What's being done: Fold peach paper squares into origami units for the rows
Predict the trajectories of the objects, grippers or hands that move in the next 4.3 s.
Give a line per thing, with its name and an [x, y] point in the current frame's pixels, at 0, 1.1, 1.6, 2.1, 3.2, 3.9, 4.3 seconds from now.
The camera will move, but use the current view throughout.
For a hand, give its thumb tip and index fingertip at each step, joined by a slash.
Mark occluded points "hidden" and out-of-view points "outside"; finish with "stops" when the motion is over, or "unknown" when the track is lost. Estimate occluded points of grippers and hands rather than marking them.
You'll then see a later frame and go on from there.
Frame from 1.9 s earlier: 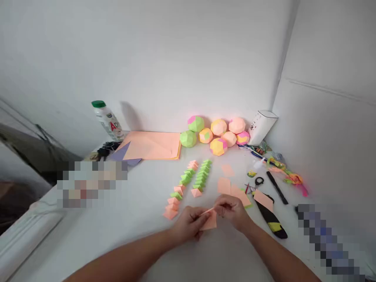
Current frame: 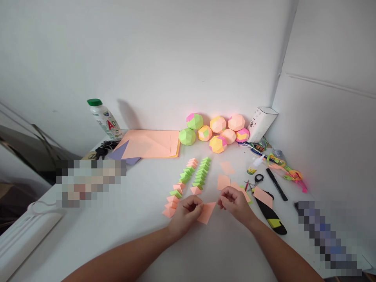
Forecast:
peach paper square: [206, 212] [210, 209] [210, 208] [207, 198] [207, 204] stops
left hand: [204, 204]/[200, 211] [208, 208]/[205, 204] [209, 210]/[206, 208] [201, 197]/[201, 201] [207, 201]/[201, 211] [204, 199]/[203, 210] [209, 206]/[204, 213]
right hand: [219, 200]/[221, 203] [213, 205]/[217, 208] [214, 199]/[217, 205] [216, 204]/[214, 203] [211, 208]/[208, 208] stops

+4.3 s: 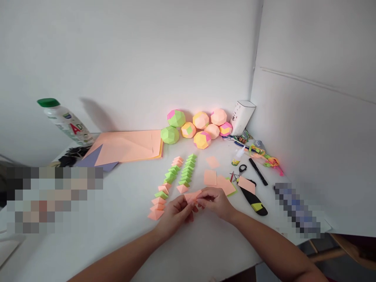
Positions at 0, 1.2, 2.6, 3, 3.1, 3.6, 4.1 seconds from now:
right hand: [197, 201]/[196, 203] [198, 198]/[198, 201] [197, 200]/[198, 203] [196, 204]/[200, 206] [196, 208]/[199, 209] [201, 204]/[202, 202] [201, 202]/[204, 204]

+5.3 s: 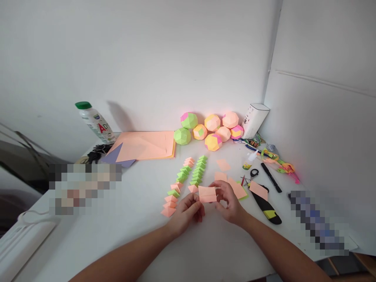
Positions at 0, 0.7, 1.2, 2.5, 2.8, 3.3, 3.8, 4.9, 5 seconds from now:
peach paper square: [207, 194] [209, 209] [207, 207] [209, 207] [210, 206] [210, 208] [209, 207] [209, 209] [209, 210]
left hand: [203, 201]/[198, 206] [205, 202]/[205, 203] [205, 202]/[204, 195] [207, 204]/[209, 212] [207, 205]/[208, 215] [208, 204]/[207, 217] [210, 207]/[210, 209] [205, 204]/[204, 203] [205, 203]/[204, 203]
right hand: [215, 203]/[213, 185] [208, 206]/[221, 209] [207, 207]/[219, 210] [208, 203]/[211, 204] [209, 204]/[210, 205] [209, 202]/[209, 206] [211, 198]/[214, 203] [209, 203]/[206, 208] [209, 204]/[206, 209]

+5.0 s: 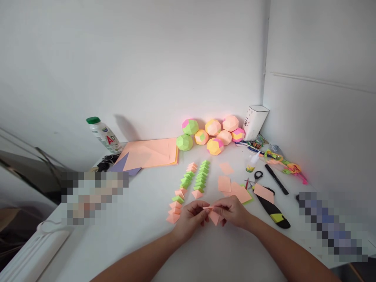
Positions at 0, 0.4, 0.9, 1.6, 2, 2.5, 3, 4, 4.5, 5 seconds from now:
left hand: [209, 208]/[208, 208] [208, 206]/[206, 213] [210, 210]/[208, 215] [206, 207]/[203, 212] [211, 212]/[208, 218] [208, 210]/[204, 214] [207, 205]/[202, 212] [204, 201]/[200, 200] [204, 202]/[200, 204] [205, 206]/[204, 196]
right hand: [213, 209]/[211, 214] [213, 209]/[214, 218] [211, 211]/[213, 218] [214, 208]/[215, 216] [213, 214]/[213, 215] [217, 208]/[218, 209] [220, 200]/[224, 201] [214, 203]/[211, 202] [211, 207]/[218, 211] [211, 205]/[221, 215]

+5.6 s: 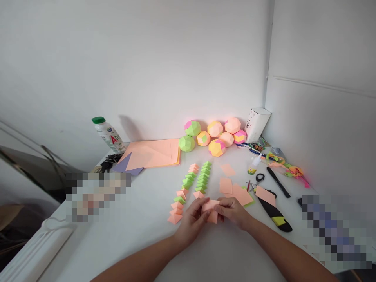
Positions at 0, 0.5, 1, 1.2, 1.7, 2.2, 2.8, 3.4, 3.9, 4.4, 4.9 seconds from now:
left hand: [210, 210]/[209, 201] [210, 209]/[216, 210] [211, 211]/[218, 207] [212, 210]/[217, 217] [212, 210]/[214, 222] [211, 211]/[214, 220] [211, 210]/[210, 223] [210, 208]/[209, 218] [210, 207]/[211, 213] [210, 207]/[207, 217] [211, 208]/[208, 217]
right hand: [214, 206]/[221, 219] [215, 206]/[216, 211] [214, 207]/[214, 210] [214, 207]/[215, 211] [214, 208]/[217, 211] [215, 208]/[217, 210] [219, 201]/[222, 211] [214, 208]/[215, 209] [215, 207]/[213, 207] [214, 208]/[212, 209] [214, 210]/[211, 212]

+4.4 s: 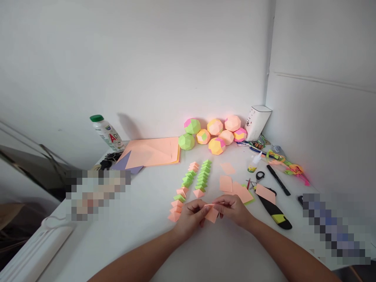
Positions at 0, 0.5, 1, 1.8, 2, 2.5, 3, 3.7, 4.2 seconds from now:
left hand: [210, 205]/[207, 215] [211, 206]/[209, 215] [209, 204]/[208, 212] [210, 205]/[210, 212] [210, 206]/[208, 213] [210, 207]/[209, 213] [210, 212]/[205, 216] [206, 203]/[203, 209] [203, 198]/[204, 208]
right hand: [214, 206]/[212, 207] [214, 208]/[211, 210] [214, 206]/[211, 208] [214, 208]/[211, 209] [213, 210]/[210, 211] [213, 208]/[212, 210] [216, 211]/[217, 212] [216, 202]/[217, 206] [216, 200]/[222, 205]

